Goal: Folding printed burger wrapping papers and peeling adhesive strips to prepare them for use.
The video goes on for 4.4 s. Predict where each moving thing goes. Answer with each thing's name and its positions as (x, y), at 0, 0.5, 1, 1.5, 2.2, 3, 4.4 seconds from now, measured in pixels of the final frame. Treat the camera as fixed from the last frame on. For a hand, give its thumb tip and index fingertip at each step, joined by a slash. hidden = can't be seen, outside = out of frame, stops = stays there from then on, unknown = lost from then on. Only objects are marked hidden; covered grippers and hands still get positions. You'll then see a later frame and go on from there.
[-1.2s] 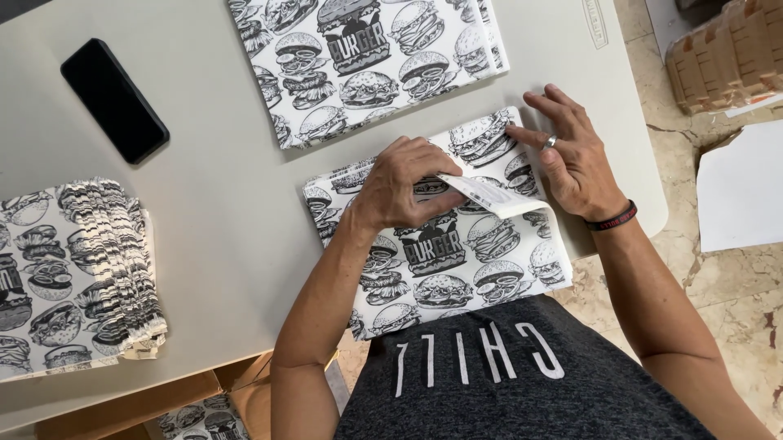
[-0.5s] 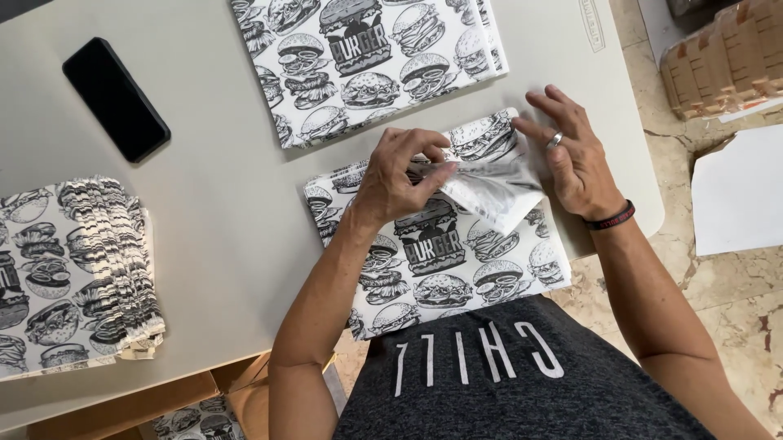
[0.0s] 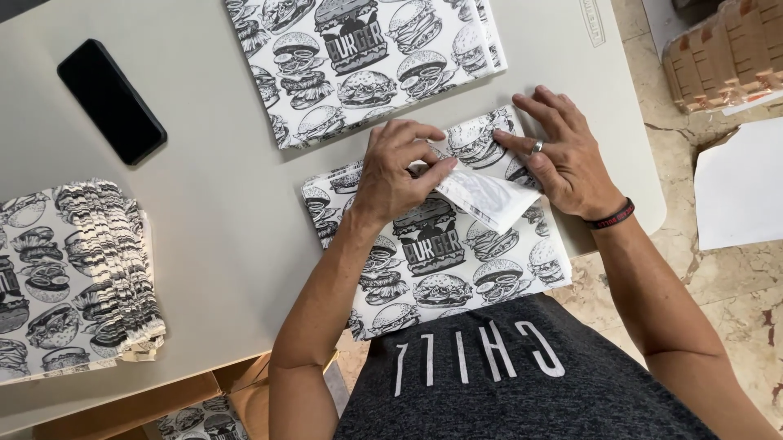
right hand: (528, 158)/(497, 135) (545, 152)/(509, 129) (541, 159)/(505, 127) (537, 153)/(505, 130) (542, 150)/(507, 129) (548, 149)/(509, 130) (539, 155)/(503, 136)

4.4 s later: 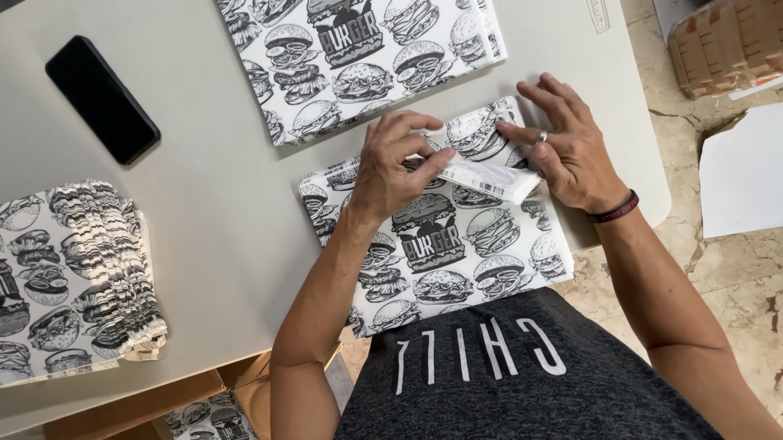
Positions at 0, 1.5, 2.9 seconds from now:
left hand: (450, 156)/(433, 162) (452, 158)/(433, 163) (455, 167)/(449, 142)
right hand: (539, 150)/(501, 130) (541, 146)/(505, 123) (511, 176)/(513, 122)

